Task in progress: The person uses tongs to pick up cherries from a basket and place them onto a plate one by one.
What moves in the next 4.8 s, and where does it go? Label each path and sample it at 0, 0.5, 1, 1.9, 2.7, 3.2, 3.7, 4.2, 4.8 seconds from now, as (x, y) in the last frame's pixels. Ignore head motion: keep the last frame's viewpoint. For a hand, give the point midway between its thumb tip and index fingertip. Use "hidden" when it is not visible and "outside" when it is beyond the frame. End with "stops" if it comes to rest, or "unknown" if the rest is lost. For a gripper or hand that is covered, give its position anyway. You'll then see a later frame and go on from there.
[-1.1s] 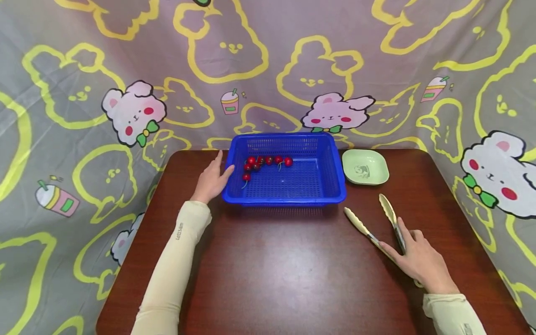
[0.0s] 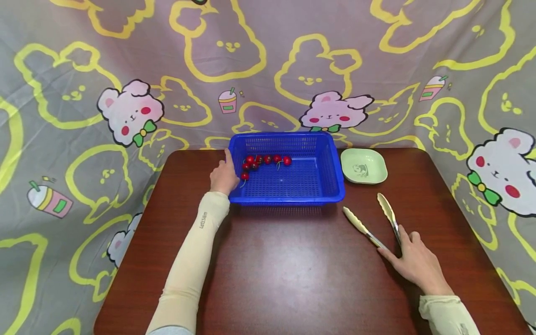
metal tongs with cream tips: (385, 238) (396, 238) (396, 212) (338, 173) (316, 169) (310, 169) (307, 168) stops
right hand: (392, 238) (404, 239) (401, 214) (340, 173) (315, 170) (307, 168) stops

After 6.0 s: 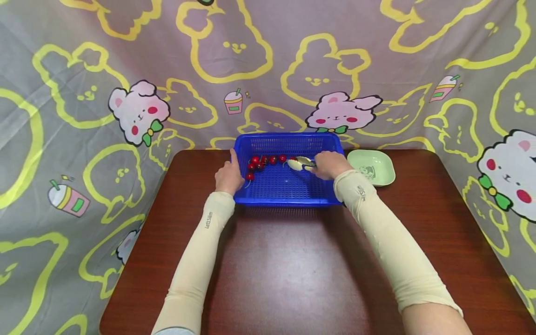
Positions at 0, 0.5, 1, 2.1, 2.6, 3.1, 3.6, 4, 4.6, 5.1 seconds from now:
metal tongs with cream tips: (314, 167) (315, 166) (315, 164) (326, 160) (333, 159) (348, 159) (361, 160) (373, 162) (383, 166) (385, 170)
red cherry: (293, 159) (293, 158) (292, 153) (298, 142) (306, 140) (320, 137) (336, 137) (349, 139) (361, 144) (366, 150)
right hand: (316, 171) (316, 170) (316, 167) (328, 163) (337, 163) (350, 162) (365, 165) (378, 167) (388, 170) (392, 174)

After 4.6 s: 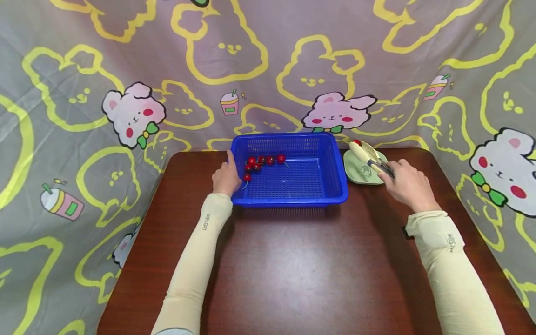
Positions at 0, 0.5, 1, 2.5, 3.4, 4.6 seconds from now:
metal tongs with cream tips: (379, 165) (381, 169) (378, 172) (373, 176) (375, 174) (348, 165)
red cherry: (357, 143) (361, 149) (359, 153) (354, 160) stops
right hand: (384, 169) (387, 173) (384, 177) (378, 181) (379, 180) (352, 169)

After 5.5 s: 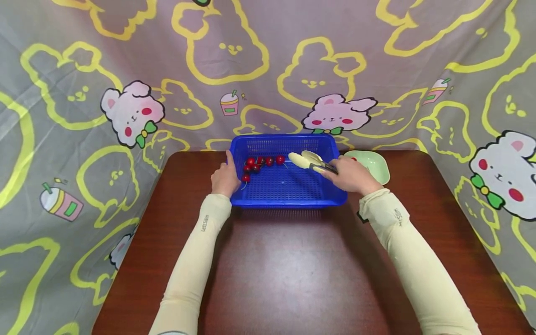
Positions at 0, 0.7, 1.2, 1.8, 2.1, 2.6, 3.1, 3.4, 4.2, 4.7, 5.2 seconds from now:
metal tongs with cream tips: (322, 167) (311, 166) (304, 166) (303, 165) (302, 165) (302, 165) (304, 165) (305, 165) (311, 164) (315, 161) (321, 160)
red cherry: (280, 160) (280, 160) hidden hidden hidden hidden (284, 160) (284, 158) (289, 153) (292, 147) (298, 144)
right hand: (325, 170) (313, 169) (308, 171) (305, 170) (305, 170) (303, 170) (305, 169) (306, 169) (313, 167) (317, 164) (325, 165)

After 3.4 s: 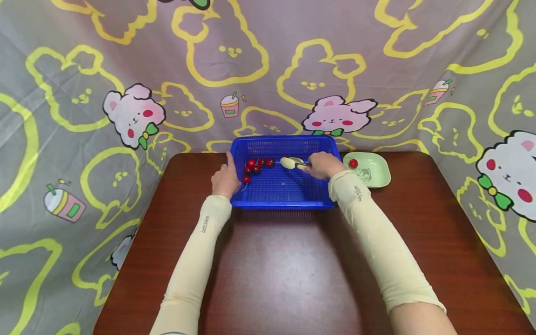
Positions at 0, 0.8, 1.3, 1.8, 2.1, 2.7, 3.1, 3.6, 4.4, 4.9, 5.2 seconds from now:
metal tongs with cream tips: (305, 167) (311, 165) (315, 162) (321, 161) (326, 161) (343, 161) (354, 162) (368, 163) (382, 169) (384, 173) (383, 175)
red cherry: (285, 159) (289, 154) (293, 148) (299, 145) (304, 143) (322, 142) (334, 141) (347, 141) (364, 148) (369, 154) (367, 157)
right hand: (306, 170) (313, 168) (317, 166) (325, 167) (331, 167) (348, 165) (360, 168) (372, 167) (387, 173) (390, 178) (389, 179)

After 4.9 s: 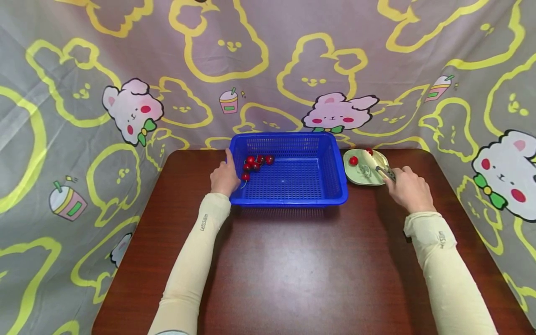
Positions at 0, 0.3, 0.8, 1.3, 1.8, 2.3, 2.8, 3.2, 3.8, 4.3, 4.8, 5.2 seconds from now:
metal tongs with cream tips: (384, 170) (383, 173) (380, 173) (379, 173) (378, 174) (377, 175) (377, 175) (376, 175) (379, 165) (365, 160) (341, 164) (323, 162)
right hand: (390, 175) (389, 177) (388, 179) (387, 180) (385, 181) (384, 182) (384, 182) (385, 182) (385, 171) (368, 166) (344, 167) (327, 167)

